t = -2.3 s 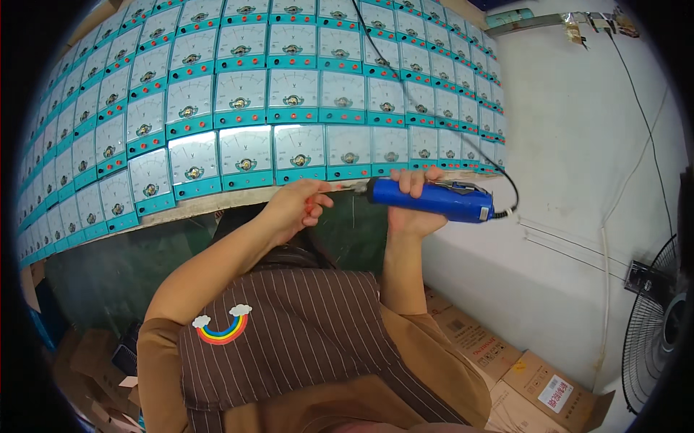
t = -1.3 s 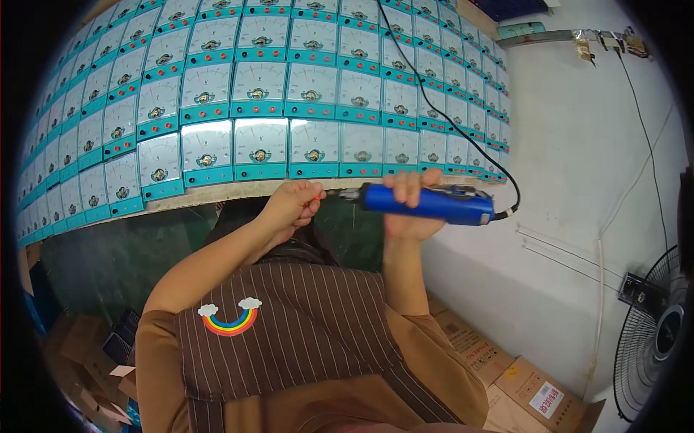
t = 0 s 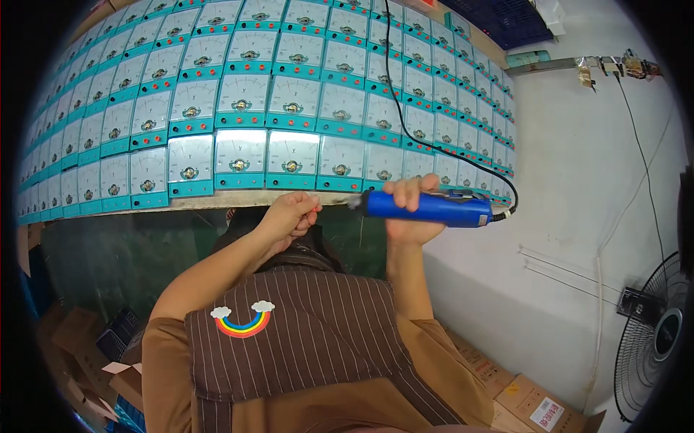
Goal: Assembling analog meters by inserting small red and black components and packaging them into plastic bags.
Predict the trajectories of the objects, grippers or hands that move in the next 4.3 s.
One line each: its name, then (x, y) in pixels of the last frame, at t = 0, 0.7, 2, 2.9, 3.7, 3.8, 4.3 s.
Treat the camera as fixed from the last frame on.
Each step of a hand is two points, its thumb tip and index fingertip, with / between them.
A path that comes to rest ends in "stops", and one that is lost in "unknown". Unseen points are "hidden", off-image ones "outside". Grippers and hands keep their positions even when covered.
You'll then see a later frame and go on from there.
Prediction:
blue electric screwdriver: (425, 208) (413, 208) (392, 196) (374, 185) (378, 76) stops
left hand: (317, 198)/(316, 209) (298, 200)/(307, 208) (296, 190)/(295, 180) (278, 191)/(295, 155) (329, 10)/(319, 10) outside outside
right hand: (453, 196)/(428, 188) (437, 204)/(406, 184) (419, 182)/(389, 171) (404, 181)/(374, 161) (394, 72)/(378, 61) (390, 72)/(373, 63) (386, 74)/(367, 68)

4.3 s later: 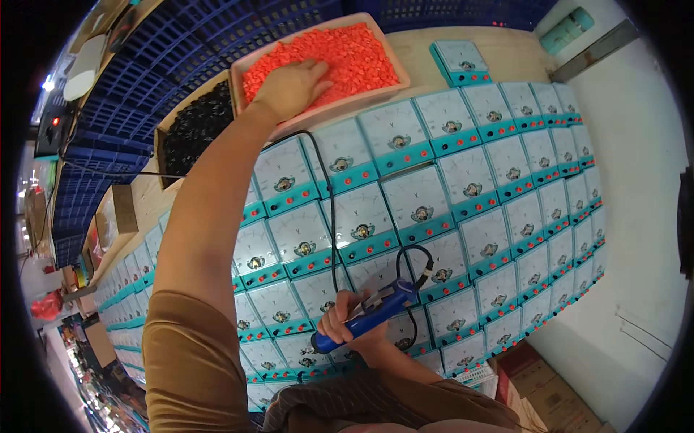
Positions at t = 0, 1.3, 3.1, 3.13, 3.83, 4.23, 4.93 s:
blue electric screwdriver: (367, 315) (359, 314) outside outside outside outside outside
handful of small red caps: hidden (193, 258) (296, 410) (297, 411) (291, 414) stops
left hand: (327, 81)/(322, 71) (185, 233)/(190, 238) (299, 404)/(302, 406) (300, 404)/(303, 407) (293, 406)/(303, 412) (291, 406)/(302, 408) (287, 406)/(297, 408)
right hand: (383, 292)/(349, 316) (384, 290)/(344, 305) outside outside outside/(358, 432) outside/(346, 432) outside

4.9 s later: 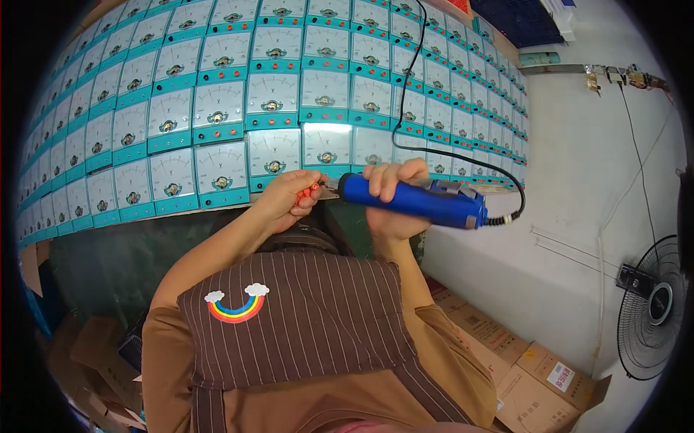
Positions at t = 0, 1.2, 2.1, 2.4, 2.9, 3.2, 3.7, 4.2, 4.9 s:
blue electric screwdriver: (412, 200) (419, 196) (395, 190) (363, 209) (378, 192) (359, 169) (348, 176) (353, 164) (322, 172)
handful of small red caps: (306, 194) (299, 190) (281, 195) (284, 200) (287, 212) (280, 223) (272, 239) (276, 227) (268, 232)
left hand: (316, 173)/(324, 181) (306, 174)/(309, 184) (286, 176)/(291, 184) (292, 182)/(295, 190) (290, 188)/(295, 196) (277, 201)/(284, 207) (265, 219)/(276, 220) (271, 206)/(279, 210) (261, 211)/(276, 209)
right hand: (450, 198)/(410, 179) (453, 185)/(422, 173) (423, 193)/(388, 167) (389, 190)/(351, 180) (421, 173)/(371, 166) (382, 137)/(345, 140) (370, 166)/(327, 155) (376, 147)/(333, 149) (342, 156)/(301, 154)

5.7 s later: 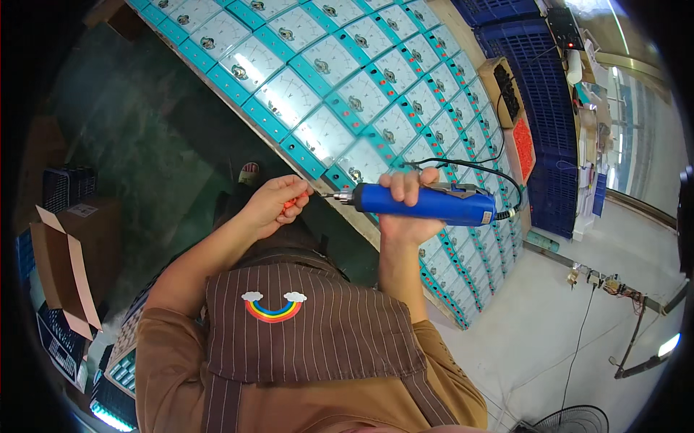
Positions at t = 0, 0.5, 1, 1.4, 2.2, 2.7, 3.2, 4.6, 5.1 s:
blue electric screwdriver: (424, 204) (394, 186) (354, 201) (393, 182) (339, 184) (430, 172) (373, 158) (483, 40) (466, 31)
handful of small red caps: (290, 204) (279, 200) (276, 203) (284, 201) (278, 220) (283, 233) (255, 159) (324, 1) outside
left hand: (305, 184)/(307, 192) (290, 178)/(301, 184) (289, 179)/(296, 184) (298, 178)/(300, 186) (288, 198)/(296, 207) (293, 211)/(301, 220) (275, 140)/(274, 152) (347, 1)/(344, 11) (353, 1)/(351, 7)
right hand: (461, 195)/(429, 181) (422, 185)/(384, 161) (378, 179)/(334, 173) (431, 166)/(392, 159) (373, 159)/(318, 156) (454, 159)/(437, 144) (409, 169)/(362, 128) (506, 55)/(492, 33) (483, 34)/(467, 25)

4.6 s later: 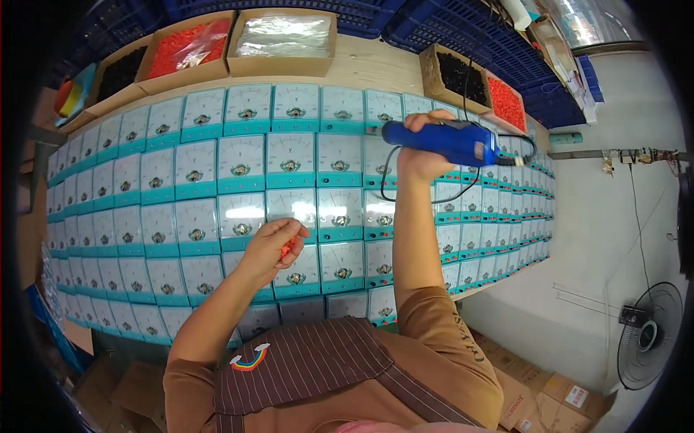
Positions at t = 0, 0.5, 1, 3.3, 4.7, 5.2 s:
blue electric screwdriver: (439, 141) (407, 119) (427, 146) (389, 109) (338, 133) (301, 94)
handful of small red caps: (286, 249) (280, 228) (296, 181) (268, 176) hidden (236, 191)
left hand: (297, 223)/(306, 233) (295, 206)/(301, 215) (307, 158)/(310, 168) (274, 151)/(280, 162) (258, 154)/(264, 163) (238, 168)/(251, 170)
right hand: (472, 141)/(439, 114) (425, 108)/(399, 101) (455, 130)/(432, 123) (415, 94)/(384, 86) (374, 101)/(333, 106) (316, 75)/(288, 76)

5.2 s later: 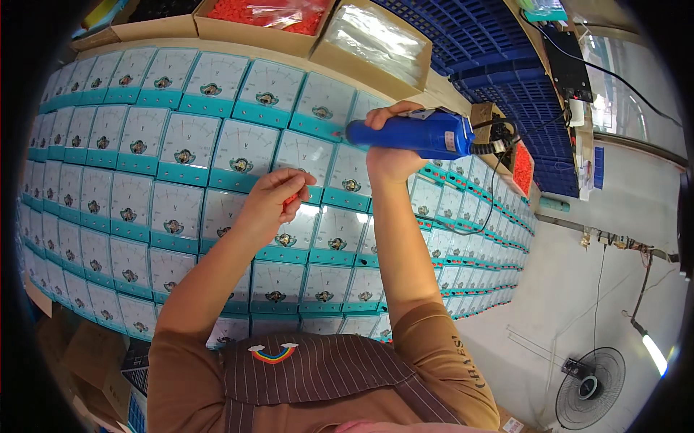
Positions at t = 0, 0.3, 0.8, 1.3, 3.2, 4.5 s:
blue electric screwdriver: (410, 134) (386, 136) (413, 160) (382, 118) (427, 200) (415, 205)
left hand: (300, 175)/(313, 182) (302, 174)/(313, 181) (298, 157)/(307, 169) (290, 170)/(304, 178) (254, 214)/(265, 224) outside
right hand: (435, 126)/(400, 106) (413, 126)/(376, 108) (448, 142)/(419, 131) (410, 108)/(371, 89) (443, 187)/(434, 183) (426, 198)/(413, 192)

